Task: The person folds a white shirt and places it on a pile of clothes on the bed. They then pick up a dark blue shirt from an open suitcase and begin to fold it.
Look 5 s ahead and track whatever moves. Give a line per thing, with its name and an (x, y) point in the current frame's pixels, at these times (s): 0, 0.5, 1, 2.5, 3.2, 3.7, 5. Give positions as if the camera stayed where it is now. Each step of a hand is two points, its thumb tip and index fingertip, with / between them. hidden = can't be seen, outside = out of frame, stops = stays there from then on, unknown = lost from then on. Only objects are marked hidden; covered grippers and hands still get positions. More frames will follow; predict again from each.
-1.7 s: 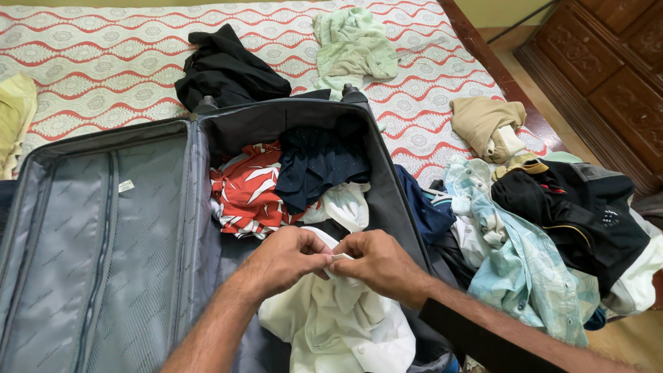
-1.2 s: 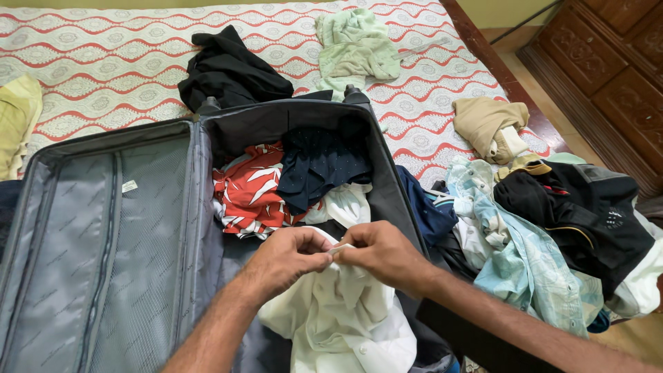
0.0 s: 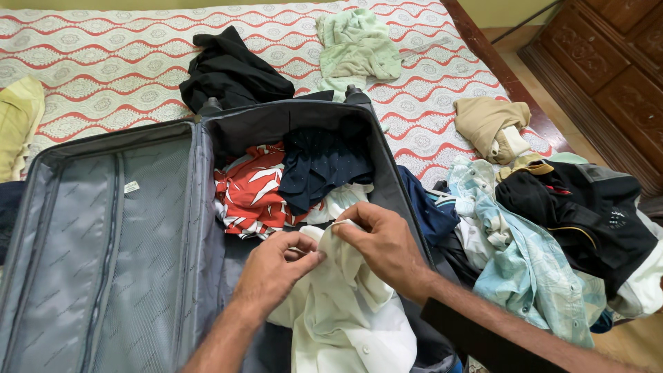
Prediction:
white button-up shirt: (342, 300) (339, 294) (343, 292) (342, 313) (350, 319) (341, 317) (337, 310)
left hand: (320, 256)/(314, 249) (322, 253)/(319, 252) (325, 253)/(324, 251) (324, 274)/(326, 271) (333, 278)/(334, 277) (325, 284)/(323, 282) (321, 280)/(320, 280)
right hand: (338, 227)/(338, 231) (347, 219)/(346, 221) (356, 208)/(352, 212) (333, 287)/(340, 269) (339, 293)/(348, 273) (329, 299)/(339, 280) (330, 285)/(341, 275)

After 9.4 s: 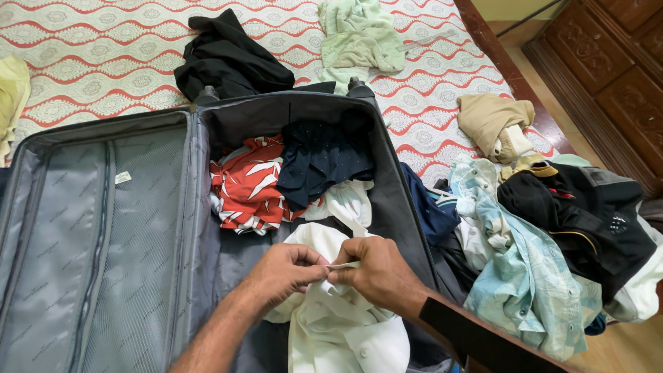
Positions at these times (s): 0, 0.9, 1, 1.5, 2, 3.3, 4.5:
white button-up shirt: (340, 312) (339, 313) (339, 313) (338, 309) (339, 311) (339, 292) (340, 301)
left hand: (325, 273)/(325, 272) (328, 277)/(325, 276) (329, 277)/(326, 275) (329, 274)/(326, 271) (324, 277)/(323, 274) (326, 264)/(324, 271) (332, 268)/(335, 260)
right hand: (331, 279)/(338, 270) (335, 279)/(346, 275) (335, 278)/(346, 273) (338, 271)/(349, 268) (338, 277)/(342, 278) (360, 229)/(364, 230) (336, 252)/(357, 256)

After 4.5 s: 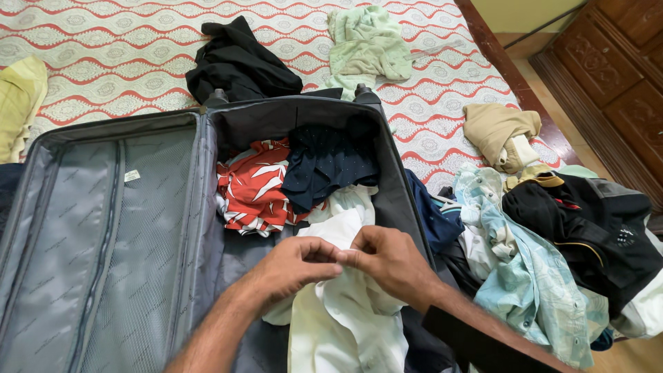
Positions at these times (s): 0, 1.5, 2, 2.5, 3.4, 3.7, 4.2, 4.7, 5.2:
white button-up shirt: (342, 306) (338, 321) (337, 316) (337, 310) stops
left hand: (335, 272)/(338, 265) (316, 288)/(318, 287) (321, 283)/(323, 285) (332, 271)/(328, 272) (328, 272)/(327, 271) stops
right hand: (340, 256)/(360, 261) (329, 304)/(340, 282) (329, 295)/(342, 288) (338, 282)/(348, 276) (337, 281)/(347, 276) (336, 285)/(345, 277) (336, 275)/(343, 277) (334, 277)/(341, 281) (335, 273)/(338, 277)

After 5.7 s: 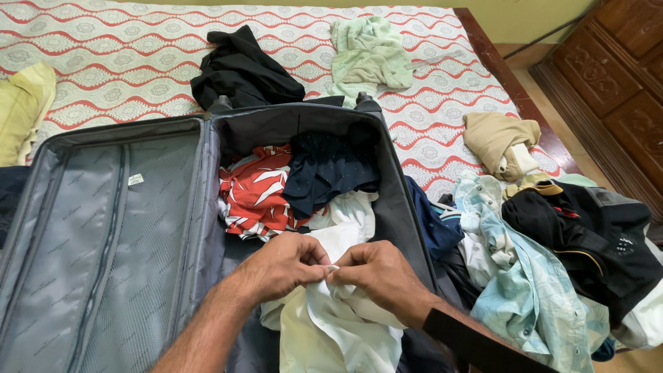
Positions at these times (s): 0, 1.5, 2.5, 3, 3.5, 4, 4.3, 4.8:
white button-up shirt: (336, 311) (337, 313) (343, 301) (323, 263) (318, 296) (319, 297) (322, 301) (324, 304)
left hand: (322, 276)/(322, 275) (321, 287)/(320, 284) (339, 274)/(336, 274) (325, 183)/(322, 184) (327, 239)/(318, 249) (318, 248)/(315, 254) (317, 248)/(317, 254) (311, 256)/(311, 260)
right hand: (336, 279)/(338, 285) (333, 285)/(338, 280) (361, 227)/(354, 228) (366, 205)/(360, 204) (328, 253)/(329, 241) (328, 253)/(330, 252) (327, 263)/(325, 249) (327, 268)/(323, 257)

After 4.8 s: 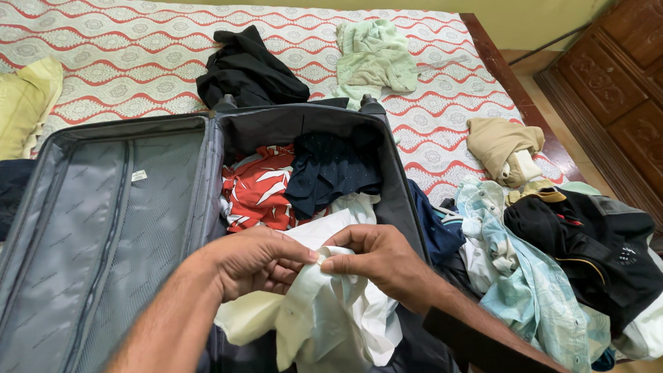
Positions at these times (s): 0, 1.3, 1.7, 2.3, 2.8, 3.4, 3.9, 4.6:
left hand: (313, 256)/(313, 261) (309, 270)/(303, 264) (315, 264)/(311, 262) (324, 277)/(317, 277) (320, 275)/(307, 274) (331, 280)/(317, 279) (331, 262)/(327, 262) (336, 262)/(322, 258)
right hand: (329, 269)/(325, 257) (330, 278)/(328, 269) (326, 275)/(322, 266) (336, 284)/(333, 271) (335, 284)/(332, 272) (336, 281)/(338, 277) (339, 269)/(341, 268) (339, 262)/(343, 265)

